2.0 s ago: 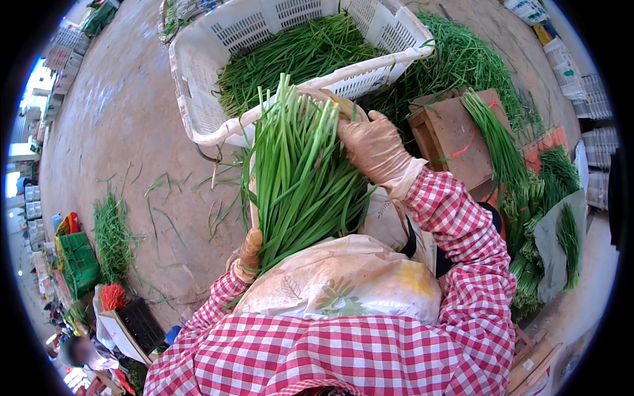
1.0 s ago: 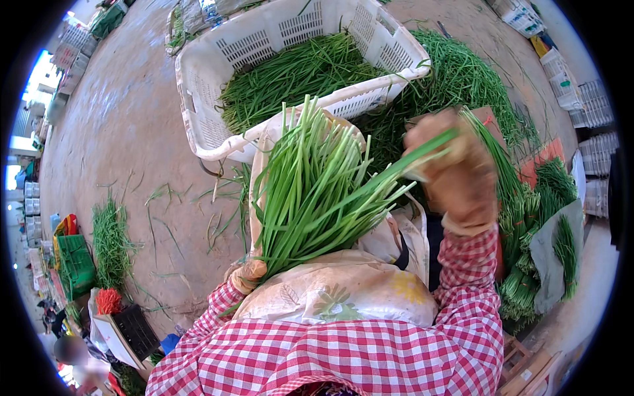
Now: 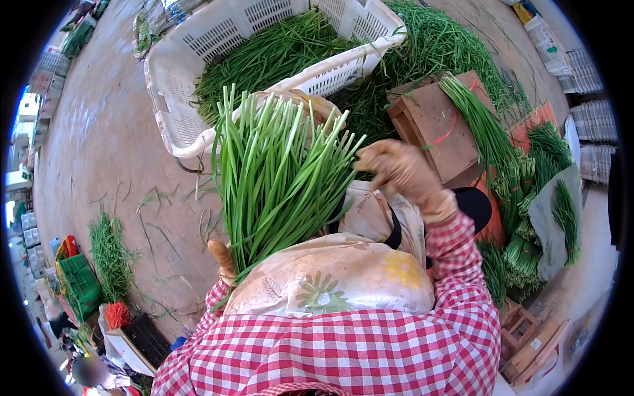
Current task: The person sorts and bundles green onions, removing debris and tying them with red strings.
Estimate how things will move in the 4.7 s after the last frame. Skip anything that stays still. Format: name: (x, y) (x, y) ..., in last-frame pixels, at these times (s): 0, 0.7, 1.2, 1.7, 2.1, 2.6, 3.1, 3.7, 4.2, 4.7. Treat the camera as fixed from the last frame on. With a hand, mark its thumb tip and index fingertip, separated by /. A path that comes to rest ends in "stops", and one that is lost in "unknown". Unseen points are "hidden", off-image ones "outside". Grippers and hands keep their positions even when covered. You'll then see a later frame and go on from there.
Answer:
bunch of green onions: (277, 183) (313, 179) (319, 194) (333, 180) (318, 156) (335, 139) (330, 190) (290, 194) (289, 191) (270, 186)
left hand: (203, 247)/(246, 208) (301, 258)/(301, 221) (295, 251)/(301, 221) (323, 234)/(311, 193) (302, 221)/(295, 174) (316, 228)/(308, 177) (250, 216)/(270, 176) (272, 255)/(287, 190) (251, 256)/(273, 216) (249, 256)/(258, 237)
right hand: (370, 156)/(364, 153) (350, 125)/(352, 94) (336, 173)/(342, 128) (355, 140)/(358, 129) (337, 81)/(344, 83) (311, 139)/(314, 135) (333, 149)/(315, 154) (337, 208)/(320, 135) (318, 110)/(317, 104) (379, 115)/(382, 110)

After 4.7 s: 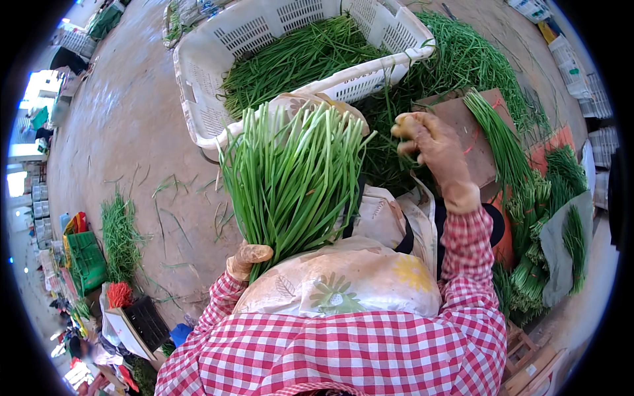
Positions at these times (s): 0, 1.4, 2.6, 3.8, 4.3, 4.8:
bunch of green onions: (292, 183) (290, 181) (320, 191) (338, 195) (339, 203) (338, 203)
left hand: (263, 250)/(275, 232) (246, 234)/(268, 224) (299, 247)/(296, 203) (320, 248)/(328, 219) (303, 253)/(314, 231) (302, 252)/(312, 232)
right hand: (406, 124)/(409, 120) (355, 186)/(361, 135) (359, 137)/(352, 125) (423, 62)/(429, 45) (370, 156)/(361, 150) (371, 191)/(354, 177)

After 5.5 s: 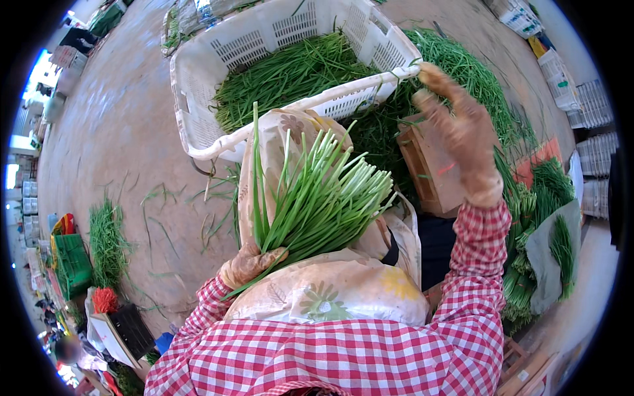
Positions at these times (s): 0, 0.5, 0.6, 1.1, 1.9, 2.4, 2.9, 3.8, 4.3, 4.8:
bunch of green onions: (319, 203) (302, 203) (296, 200) (290, 190) (316, 189) (307, 185) (294, 186) (292, 190) (291, 192) (279, 192)
left hand: (280, 250)/(288, 233) (265, 240)/(267, 215) (258, 235)/(272, 216) (253, 206)/(277, 202) (268, 209)/(296, 202) (266, 220)/(294, 208) (274, 237)/(285, 210) (291, 257)/(275, 205) (281, 261)/(268, 209) (244, 249)/(267, 233)
right hand: (418, 97)/(426, 70) (422, 111)/(405, 124) (490, 130)/(465, 135) (356, 157)/(343, 147) (388, 163)/(372, 147) (402, 144)/(406, 116) (332, 173)/(329, 122) (327, 133)/(325, 133) (336, 106)/(340, 102) (380, 97)/(374, 101)

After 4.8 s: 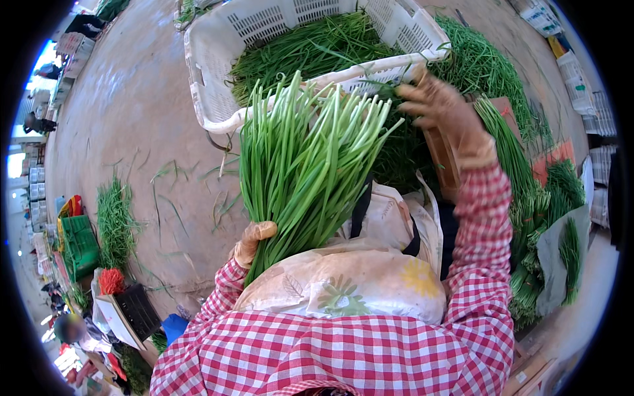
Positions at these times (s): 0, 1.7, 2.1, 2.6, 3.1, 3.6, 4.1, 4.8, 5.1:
bunch of green onions: (302, 168) (312, 165) (326, 163) (328, 168) (323, 172) (324, 178) (314, 176) (302, 175) (307, 172)
left hand: (263, 228)/(287, 211) (293, 236)/(304, 197) (304, 243)/(306, 193) (312, 240)/(290, 175) (247, 227)/(297, 192) (257, 252)/(300, 211) (242, 222)/(295, 192) (231, 215)/(282, 184) (240, 208)/(293, 175)
right hand: (417, 76)/(406, 81) (427, 76)/(421, 64) (389, 103)/(371, 104) (376, 107)/(372, 92) (513, 57)/(512, 52) (371, 162)/(354, 104) (387, 117)/(383, 98) (390, 179)/(397, 154) (368, 212)/(367, 188)

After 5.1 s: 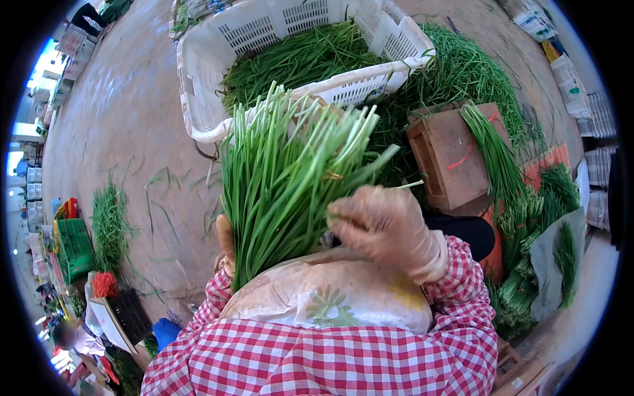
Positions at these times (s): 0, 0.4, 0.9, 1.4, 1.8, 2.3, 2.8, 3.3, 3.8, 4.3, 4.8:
bunch of green onions: (282, 183) (282, 186) (279, 184) (280, 181) (273, 179) (280, 175) (280, 179) (282, 173) (291, 175) (294, 182) (281, 155)
left hand: (217, 218)/(269, 186) (215, 218)/(257, 191) (216, 214)/(265, 190) (219, 232)/(270, 209) (254, 266)/(270, 208) (274, 235)/(274, 199) (243, 225)/(272, 210) (248, 241)/(272, 224) (261, 245)/(278, 219) (257, 228)/(267, 214) (263, 205)/(280, 188)
right hand: (337, 222)/(335, 198) (425, 178)/(435, 169) (331, 253)/(339, 253) (380, 148)/(380, 125) (327, 169)/(322, 131) (369, 90)/(371, 93) (410, 119)/(406, 116) (354, 157)/(344, 130) (423, 92)/(423, 79) (366, 132)/(347, 109) (358, 224)/(329, 181)

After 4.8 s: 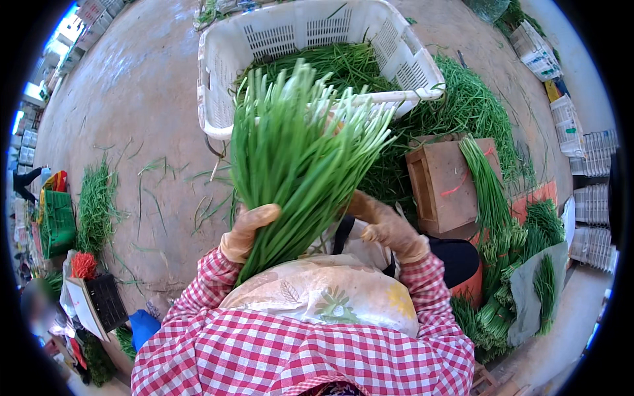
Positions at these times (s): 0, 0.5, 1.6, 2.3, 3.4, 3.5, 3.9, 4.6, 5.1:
bunch of green onions: (297, 163) (419, 143) (402, 189) (397, 199) (391, 221) (389, 224) (396, 216) (394, 67) (450, 104)
left hand: (274, 207)/(291, 194) (395, 215)/(391, 160) (402, 168)/(382, 123) (403, 161)/(433, 120) (412, 161)/(420, 130) (407, 161)/(418, 138) (386, 123)/(398, 109) unknown
right hand: (362, 235)/(337, 194) (407, 168)/(390, 147) (386, 226)/(426, 208) (481, 103)/(487, 76) (528, 82)/(540, 76) (464, 108)/(482, 84) (421, 109)/(448, 77) (422, 204)/(429, 203) (399, 170)/(433, 128)

